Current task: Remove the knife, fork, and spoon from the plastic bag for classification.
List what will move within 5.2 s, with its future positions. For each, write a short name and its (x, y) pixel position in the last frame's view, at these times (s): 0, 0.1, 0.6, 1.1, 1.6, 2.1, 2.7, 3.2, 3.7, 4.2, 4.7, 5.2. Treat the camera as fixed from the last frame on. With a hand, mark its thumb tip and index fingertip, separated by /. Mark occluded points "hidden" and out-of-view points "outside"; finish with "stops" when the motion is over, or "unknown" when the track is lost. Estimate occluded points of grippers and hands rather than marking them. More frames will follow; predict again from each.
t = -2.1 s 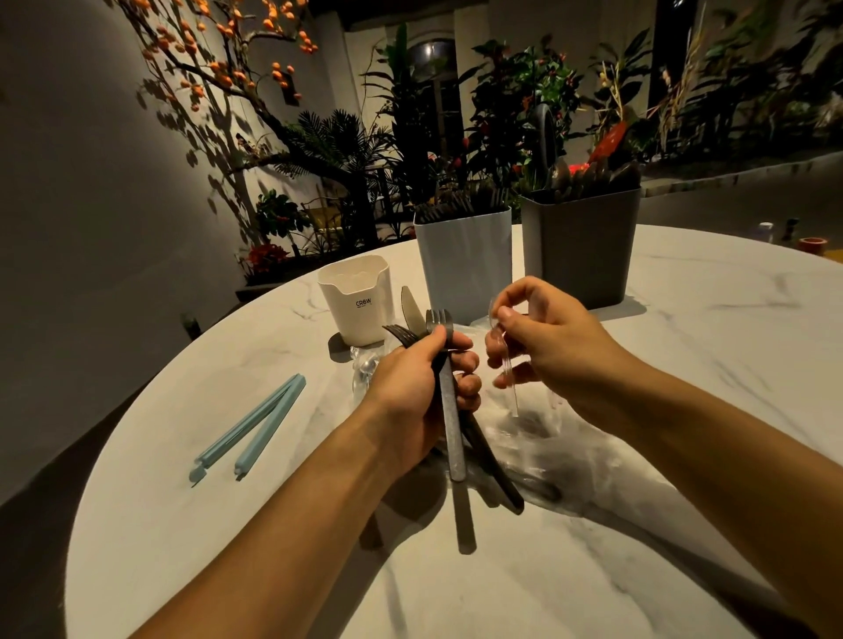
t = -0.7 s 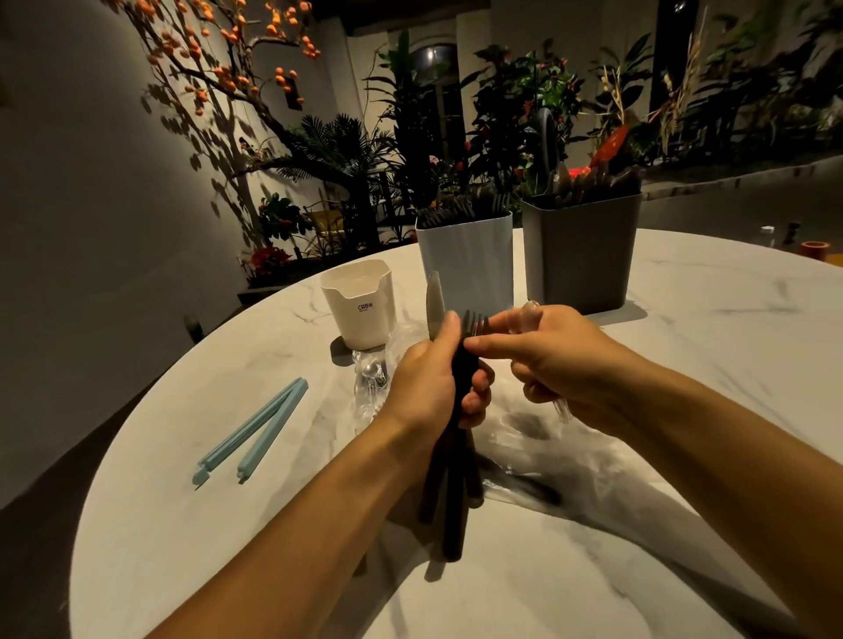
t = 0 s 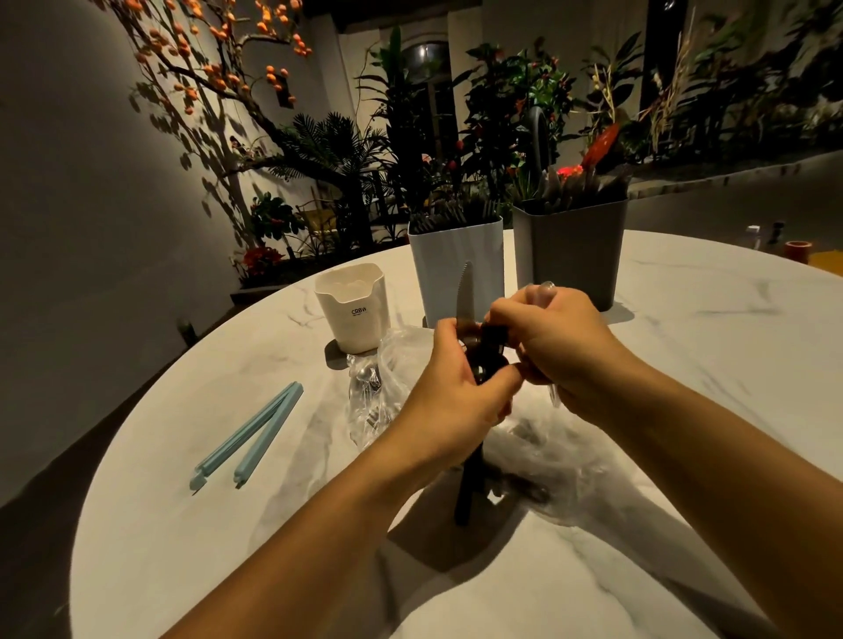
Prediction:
dark plastic knife: (468, 369) (465, 357) (468, 335) (492, 278) (532, 185) (575, 135) (557, 145) hidden hidden hidden hidden hidden
small bunch of black plastic forks: (476, 422) (475, 419) (478, 363) (478, 288) (502, 222) (524, 164) (518, 176) (500, 187) (465, 145) (469, 165) (467, 216) hidden
clear plastic spoon: (549, 343) (550, 339) (546, 282) (601, 235) (610, 148) (625, 68) (591, 101) (555, 134) (516, 44) (499, 98) (485, 181) (478, 171)
left hand: (511, 355)/(494, 327) (499, 342)/(486, 323) (477, 292)/(508, 304) (524, 230)/(527, 240) (529, 147)/(543, 155) (553, 84)/(578, 87) (531, 113)/(554, 123) (500, 130)/(521, 137) (474, 80)/(490, 77) (473, 126)/(484, 116) (457, 203)/(466, 197) (433, 167)/(444, 170)
right hand: (486, 313)/(493, 327) (483, 293)/(487, 318) (485, 283)/(482, 276) (523, 148)/(508, 173) (559, 125)/(550, 145) (570, 82)/(568, 74) (566, 111)/(559, 106) (549, 126)/(545, 130) (470, 63)/(464, 61) (460, 104)/(453, 103) (466, 199)/(472, 197) (435, 103)/(439, 150)

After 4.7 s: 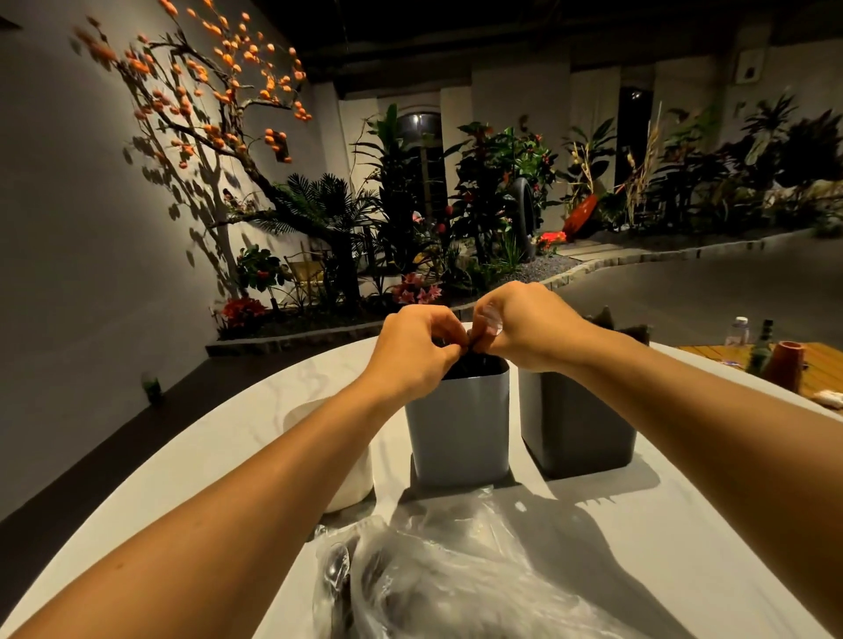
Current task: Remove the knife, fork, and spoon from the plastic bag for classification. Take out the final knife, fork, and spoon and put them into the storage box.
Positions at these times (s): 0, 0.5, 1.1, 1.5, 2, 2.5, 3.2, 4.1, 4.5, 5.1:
clear plastic spoon: (491, 325) (489, 340) (349, 383) (303, 400) (318, 406) hidden hidden hidden hidden hidden
clear plastic bag: (461, 580) (461, 580) (461, 580) (461, 580) (461, 580) (461, 580) (512, 624) (489, 596) (513, 600) (494, 592)
bunch of black plastic forks: hidden hidden hidden hidden hidden hidden hidden outside outside (487, 633)
left hand: (458, 344)/(468, 339) (434, 323)/(447, 328) (363, 408)/(381, 418) (311, 426)/(340, 422) (319, 388)/(313, 383) (291, 408)/(310, 383) (397, 548)/(357, 542) (280, 580)/(321, 565) (352, 577)/(376, 588) (403, 638)/(403, 603)
right hand: (469, 343)/(477, 342) (440, 260)/(442, 312) (316, 308)/(325, 371) (294, 368)/(290, 356) (310, 390)/(313, 382) (332, 397)/(318, 392) (466, 633)/outside outside outside/(410, 607) outside/(436, 610)

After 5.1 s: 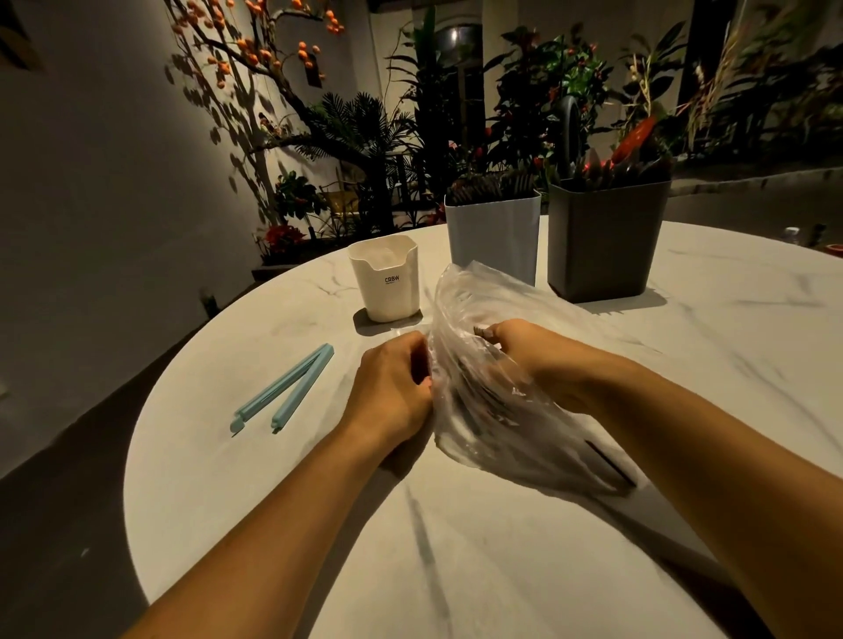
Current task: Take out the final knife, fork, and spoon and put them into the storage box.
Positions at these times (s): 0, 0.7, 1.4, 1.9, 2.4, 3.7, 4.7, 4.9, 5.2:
clear plastic bag: (514, 382) (524, 406) (528, 404) (536, 394) (536, 403) (521, 400) (520, 364) stops
bunch of black plastic forks: (507, 362) (531, 383) (541, 405) (525, 356) (527, 369) (551, 342) (459, 313) (454, 310) (465, 323)
left hand: (445, 364)/(445, 345) (539, 419)/(511, 420) (601, 474)/(571, 436) (545, 400)/(522, 395) (458, 363)/(444, 337) (414, 353)/(418, 321) (470, 304)/(498, 308) (463, 294)/(496, 308) (462, 305)/(507, 313)
right hand: (466, 373)/(469, 356) (483, 367)/(477, 354) (494, 360)/(485, 362) (478, 362)/(481, 373) (519, 357)/(509, 370) (593, 346)/(577, 357) (462, 347)/(453, 301) (465, 337)/(453, 306) (478, 322)/(461, 329)

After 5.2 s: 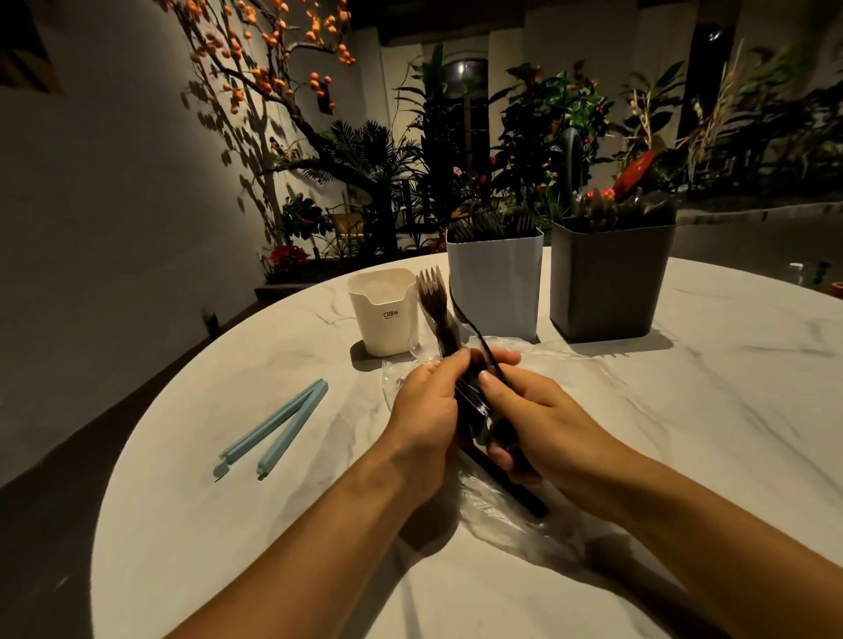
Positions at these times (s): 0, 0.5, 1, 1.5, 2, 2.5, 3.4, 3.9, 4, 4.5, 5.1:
bunch of black plastic forks: (464, 369) (470, 371) (439, 363) (483, 380) (513, 384) (516, 375) (537, 379) (528, 383) (528, 382) (560, 336) (556, 334)
clear plastic spoon: hidden hidden (422, 359) (475, 369) (503, 404) (486, 387) (501, 384) (510, 382) (512, 381) (447, 354) (498, 377)
left hand: (460, 349)/(508, 359) (467, 355)/(511, 360) (429, 341)/(464, 351) (496, 352)/(517, 378) (511, 361)/(540, 399) (504, 354)/(528, 397) (557, 388)/(545, 382) (562, 383)/(559, 406) (562, 398)/(561, 409) (463, 351)/(490, 377) (548, 392)/(550, 383)
right hand: (477, 369)/(459, 376) (483, 362)/(457, 369) (443, 392)/(453, 358) (503, 334)/(482, 345) (556, 305)/(530, 304) (549, 302)/(525, 314) (558, 312)/(542, 317) (533, 311)/(515, 329) (527, 322)/(513, 333) (578, 283)/(554, 287) (535, 275)/(529, 268)

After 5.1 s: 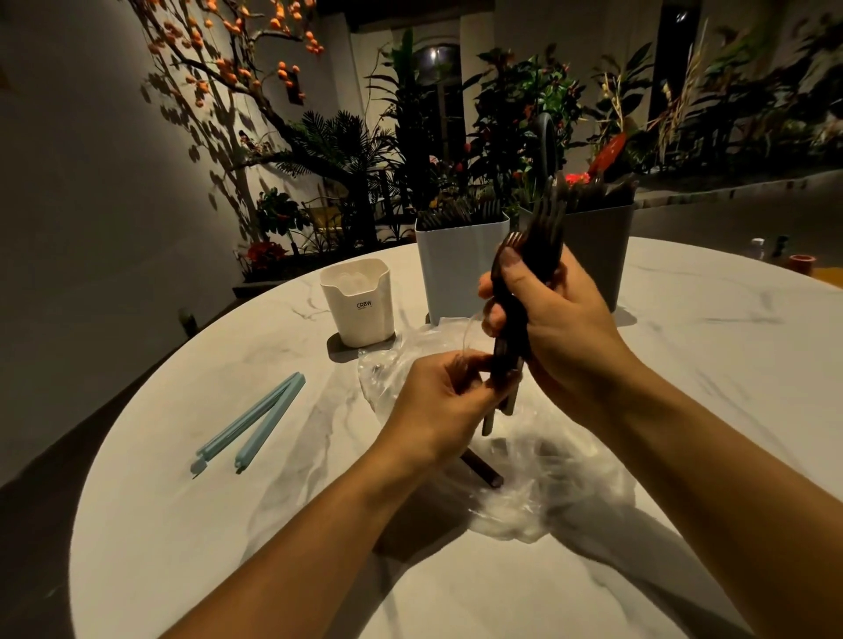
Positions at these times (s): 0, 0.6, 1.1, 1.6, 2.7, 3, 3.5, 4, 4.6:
bunch of black plastic forks: (519, 314) (502, 342) (485, 320) (480, 208) (437, 143) (435, 130) (451, 111) (456, 126) (469, 158)
clear plastic spoon: (466, 358) (425, 309) (431, 228) (442, 113) (403, 101) (403, 87) (414, 89) (427, 94) (437, 120)
left hand: (514, 370)/(516, 362) (459, 323)/(472, 309) (468, 249)/(476, 250) (472, 144)/(479, 153) (424, 109)/(430, 122) (420, 96)/(429, 109) (425, 89)/(432, 124) (432, 95)/(444, 119) (445, 123)/(439, 158)
right hand: (495, 257)/(491, 251) (468, 302)/(464, 335) (458, 295)/(449, 314) (458, 195)/(446, 205) (419, 142)/(418, 140) (418, 122)/(417, 124) (433, 110)/(429, 111) (441, 120)/(439, 119) (455, 157)/(453, 157)

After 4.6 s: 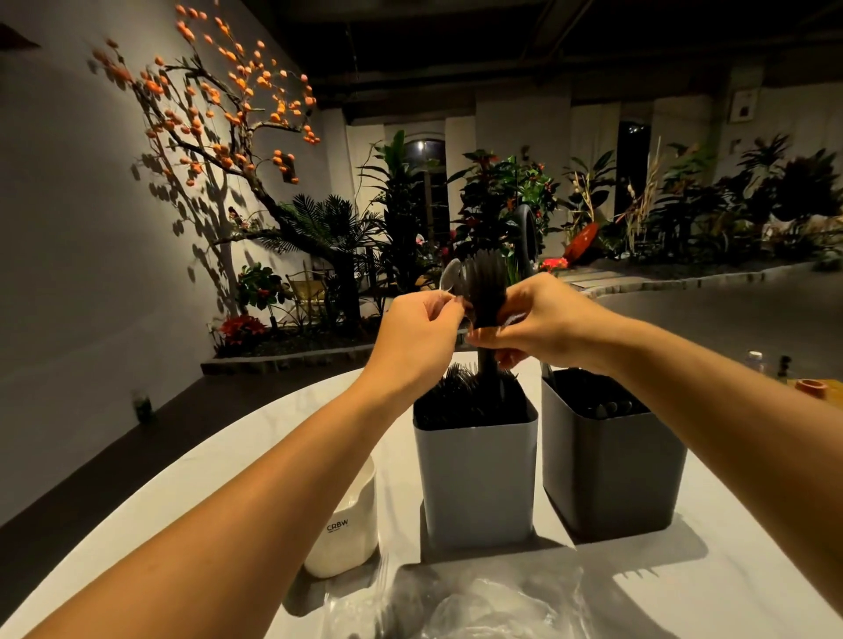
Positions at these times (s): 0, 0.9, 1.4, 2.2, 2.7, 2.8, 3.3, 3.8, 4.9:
bunch of black plastic forks: (487, 336) (500, 390) (500, 394) hidden hidden hidden hidden hidden hidden
clear plastic spoon: (448, 287) (463, 328) (468, 331) (550, 473) (627, 507) (592, 525) (579, 566) (560, 566) (470, 449)
clear plastic spoon: hidden hidden hidden (512, 583) (467, 603) (473, 574) (443, 530) (450, 545) (429, 486)
left hand: (458, 293)/(448, 330) (481, 339)/(473, 353) (481, 345)/(469, 356) (479, 381)/(619, 542) (468, 470)/(498, 532) (452, 454)/(472, 517) (415, 468)/(434, 446) (400, 462)/(386, 474) (447, 481)/(445, 471)
right hand: (470, 336)/(466, 331) (489, 370)/(480, 363) (499, 361)/(480, 360) (554, 432)/(537, 451) (602, 399)/(592, 432) (567, 481)/(559, 481) (508, 575)/(543, 606) (467, 616)/(460, 558) (468, 451)/(454, 433)

